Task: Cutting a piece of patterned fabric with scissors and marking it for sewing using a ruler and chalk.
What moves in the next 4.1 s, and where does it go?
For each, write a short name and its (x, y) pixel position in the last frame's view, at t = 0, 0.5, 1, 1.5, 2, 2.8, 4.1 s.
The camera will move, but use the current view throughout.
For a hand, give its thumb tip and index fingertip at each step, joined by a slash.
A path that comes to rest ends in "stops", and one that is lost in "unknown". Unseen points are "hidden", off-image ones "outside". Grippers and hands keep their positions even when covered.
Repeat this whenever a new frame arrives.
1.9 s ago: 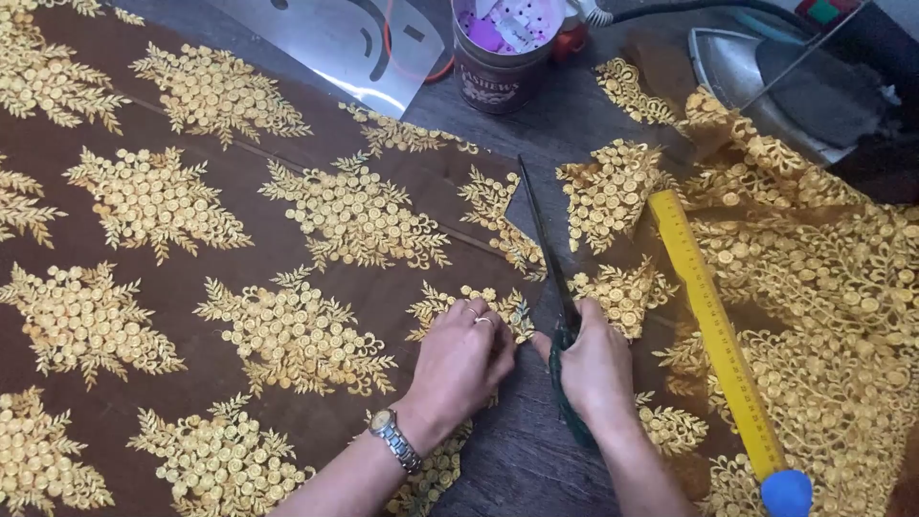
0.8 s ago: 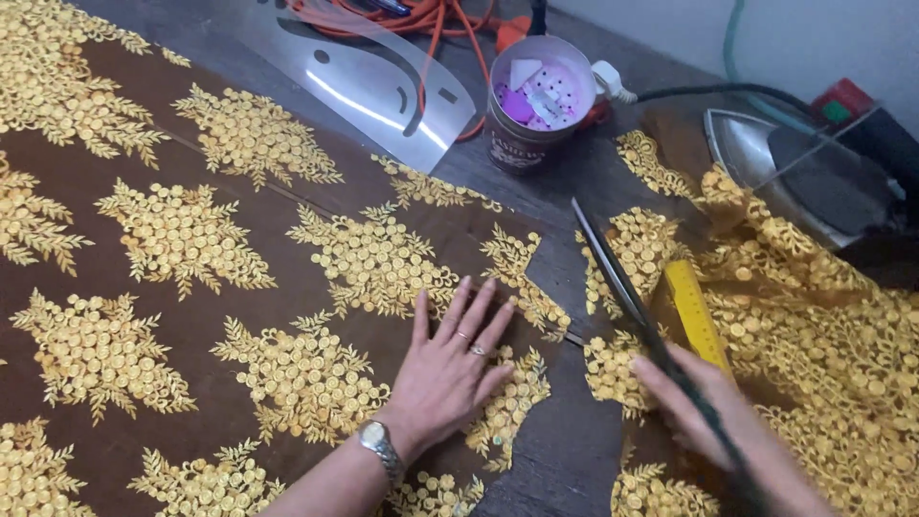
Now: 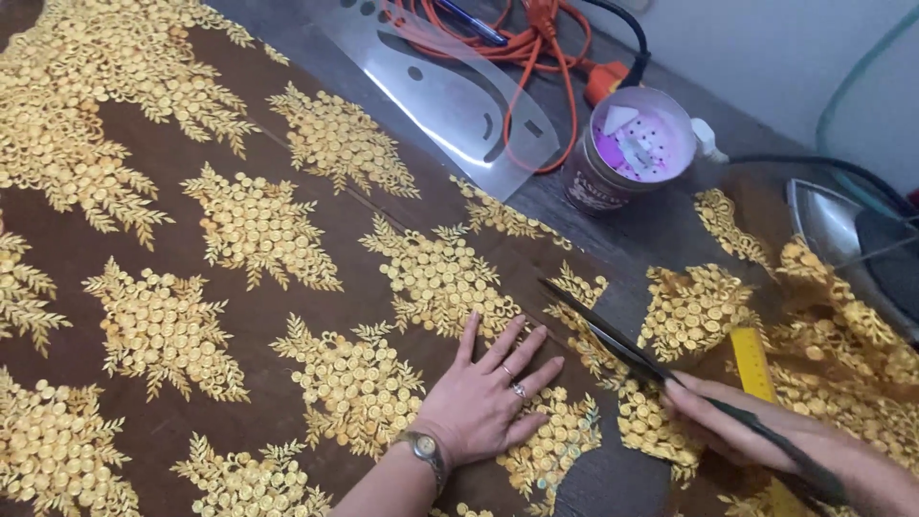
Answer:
large black scissors with green handles: (668, 381) (617, 331) (611, 321) (646, 337) (564, 280) (560, 279) (496, 227)
left hand: (551, 419)/(564, 361) (547, 419)/(561, 361) (546, 420)/(560, 361) (545, 422)/(559, 362) (543, 418)/(558, 359) (541, 415)/(556, 357) (503, 427)/(526, 341)
right hand: (659, 386)/(645, 415) (601, 335)/(618, 367) (585, 328)/(585, 342) (627, 332)/(616, 369) (543, 283)/(560, 322) (542, 273)/(579, 314) (479, 236)/(506, 272)

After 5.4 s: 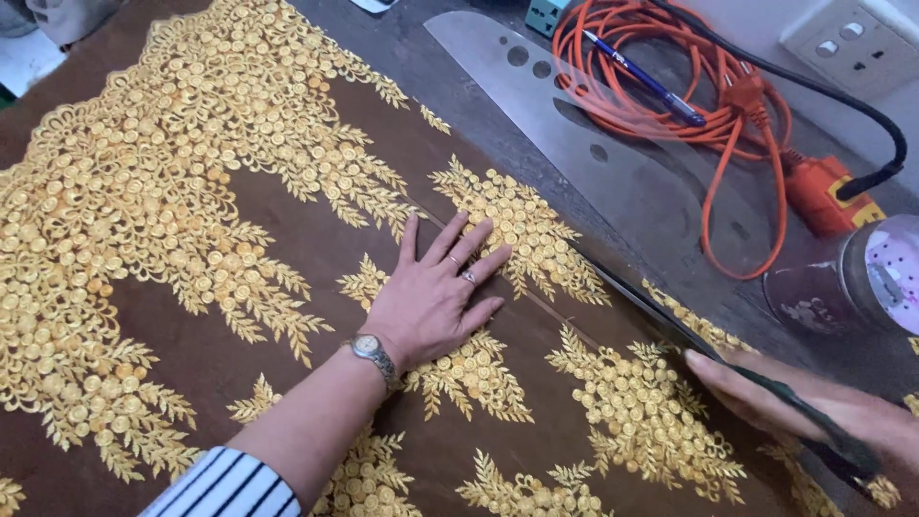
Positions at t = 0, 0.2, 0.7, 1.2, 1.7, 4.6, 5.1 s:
large black scissors with green handles: (707, 353) (695, 343) (658, 307) (659, 316) (635, 286) (538, 208) (575, 231)
left hand: (504, 300)/(514, 243) (504, 299)/(513, 243) (501, 298)/(511, 242) (504, 301)/(512, 244) (505, 295)/(511, 239) (493, 295)/(501, 240) (488, 297)/(495, 231)
right hand: (739, 392)/(697, 399) (682, 356)/(692, 389) (636, 314)/(687, 345) (626, 317)/(684, 354) (611, 295)/(644, 330) (513, 214)/(532, 241) (583, 247)/(567, 244)

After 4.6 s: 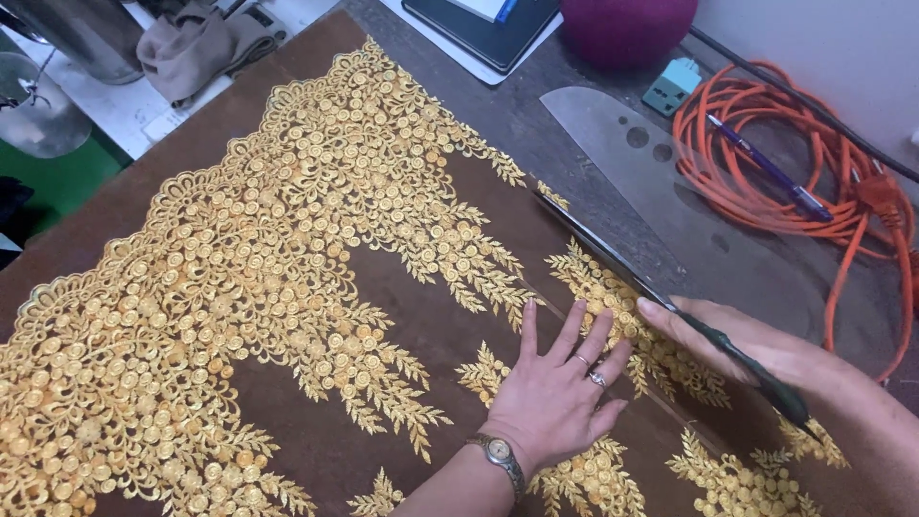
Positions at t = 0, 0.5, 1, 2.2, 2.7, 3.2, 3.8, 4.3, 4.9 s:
large black scissors with green handles: (668, 306) (687, 318) (640, 278) (612, 260) (586, 240) (570, 229) (550, 211) (527, 187) (509, 172)
left hand: (630, 404)/(631, 339) (635, 415)/(633, 336) (465, 173)/(444, 113) (448, 153)/(425, 98) (447, 153)/(424, 98) (447, 155)/(408, 93) (444, 153)/(408, 93) (445, 151)/(397, 90) (445, 151)/(396, 91)
right hand: (641, 310)/(656, 338) (701, 341)/(674, 328) (642, 303)/(623, 292) (630, 260)/(594, 265) (557, 242)/(608, 277) (544, 233)/(594, 269) (518, 208)/(562, 247) (502, 190)/(548, 226) (477, 169)/(527, 206)

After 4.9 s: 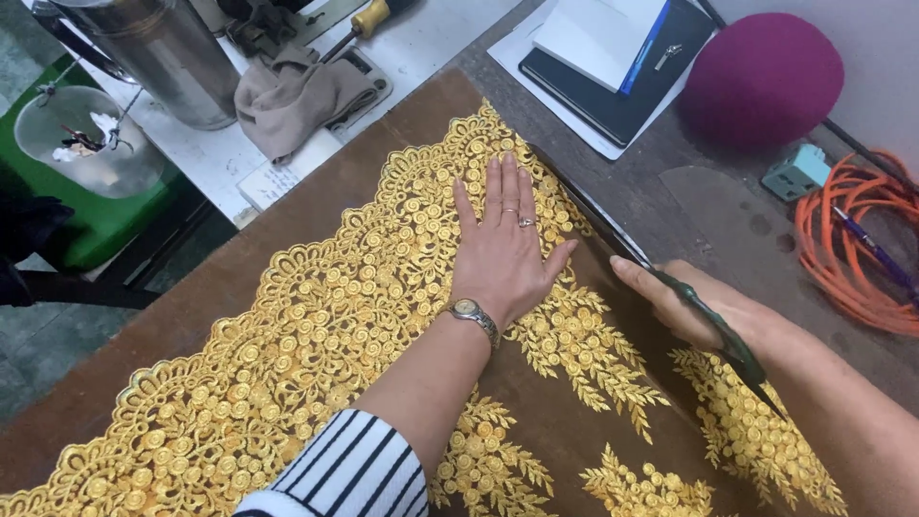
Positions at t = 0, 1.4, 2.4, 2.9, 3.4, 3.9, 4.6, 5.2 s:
large black scissors with green handles: (649, 269) (620, 235) (588, 200) (596, 197) (554, 160) (646, 207) outside outside
narrow strip of brown and gold fabric: hidden hidden hidden hidden hidden (644, 254) (608, 238) (703, 322)
left hand: (577, 239)/(524, 168) (568, 237)/(518, 172) (556, 241)/(518, 173) (568, 239)/(518, 166) (558, 239)/(517, 171) (573, 237)/(523, 166) (577, 137)/(551, 130) (777, 370)/(753, 346)
right hand: (612, 261)/(667, 306) (593, 235)/(620, 279) (559, 197)/(593, 247) (570, 196)/(629, 237) (514, 149)/(567, 200) (608, 195)/(643, 255) outside outside

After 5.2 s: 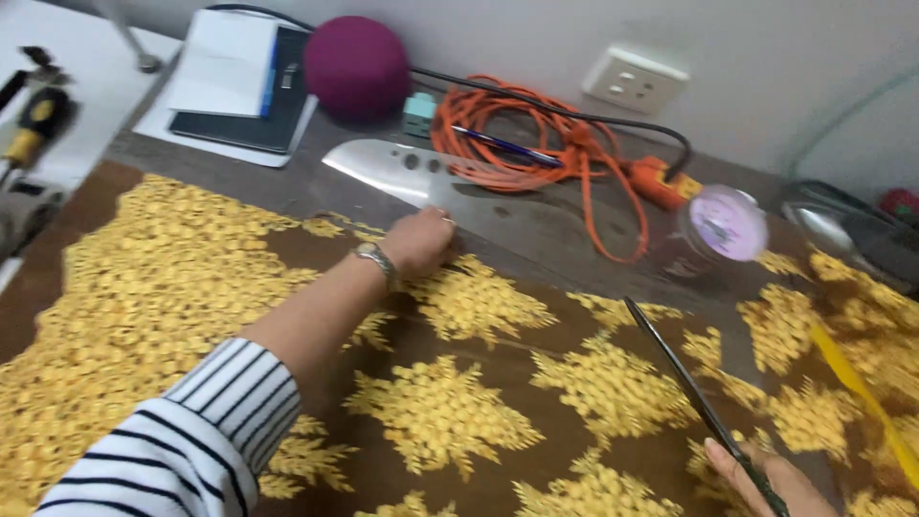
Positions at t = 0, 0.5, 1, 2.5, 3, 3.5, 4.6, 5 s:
large black scissors with green handles: (722, 435) outside outside hidden outside outside outside outside
narrow strip of brown and gold fabric: (431, 247) (677, 322) (738, 327) outside outside stops
left hand: (461, 253)/(445, 246) (711, 289)/(694, 283) (788, 332)/(783, 334) outside outside outside (871, 497)/(832, 431) outside
right hand: (745, 436)/(718, 454) outside outside unknown

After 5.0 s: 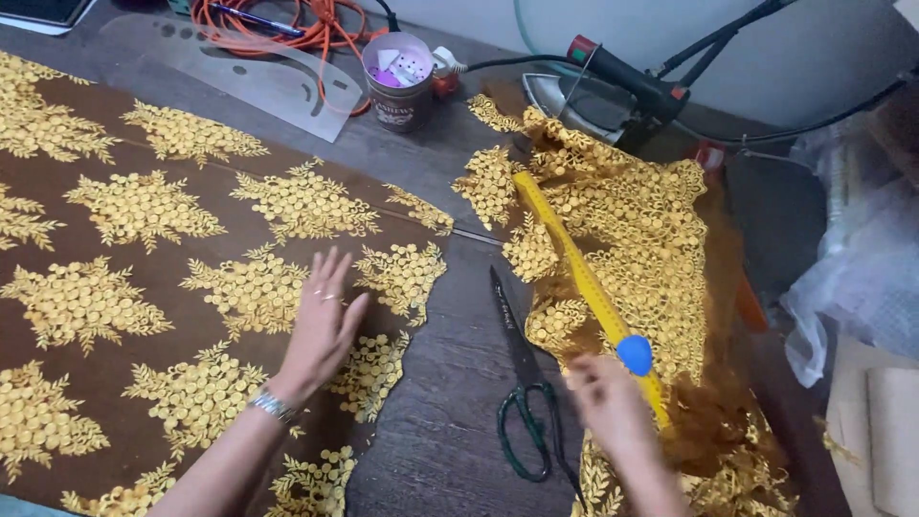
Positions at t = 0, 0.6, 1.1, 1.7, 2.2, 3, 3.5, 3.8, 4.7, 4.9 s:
yellow ruler: (595, 294) (595, 294) (584, 279) (607, 246) (518, 213) (156, 251) (234, 439) (225, 479) (239, 505) (241, 506)
blue tailor's chalk: (633, 355) (640, 350) (642, 354) (677, 308) (607, 280) (443, 369) outside outside outside outside
left hand: (366, 297)/(350, 254) (331, 351)/(329, 320) (314, 369)/(315, 348) (290, 384)/(293, 363) (336, 339)/(346, 321) (206, 167)/(229, 189) (222, 463)/(235, 425) (213, 481)/(263, 448) (230, 493)/(271, 470) (228, 497)/(269, 471)
right hand: (571, 381)/(570, 369) (629, 357)/(655, 346) (627, 356)/(637, 352) (667, 302)/(683, 304) (597, 280)/(614, 270) (443, 369)/(445, 370) outside outside outside outside

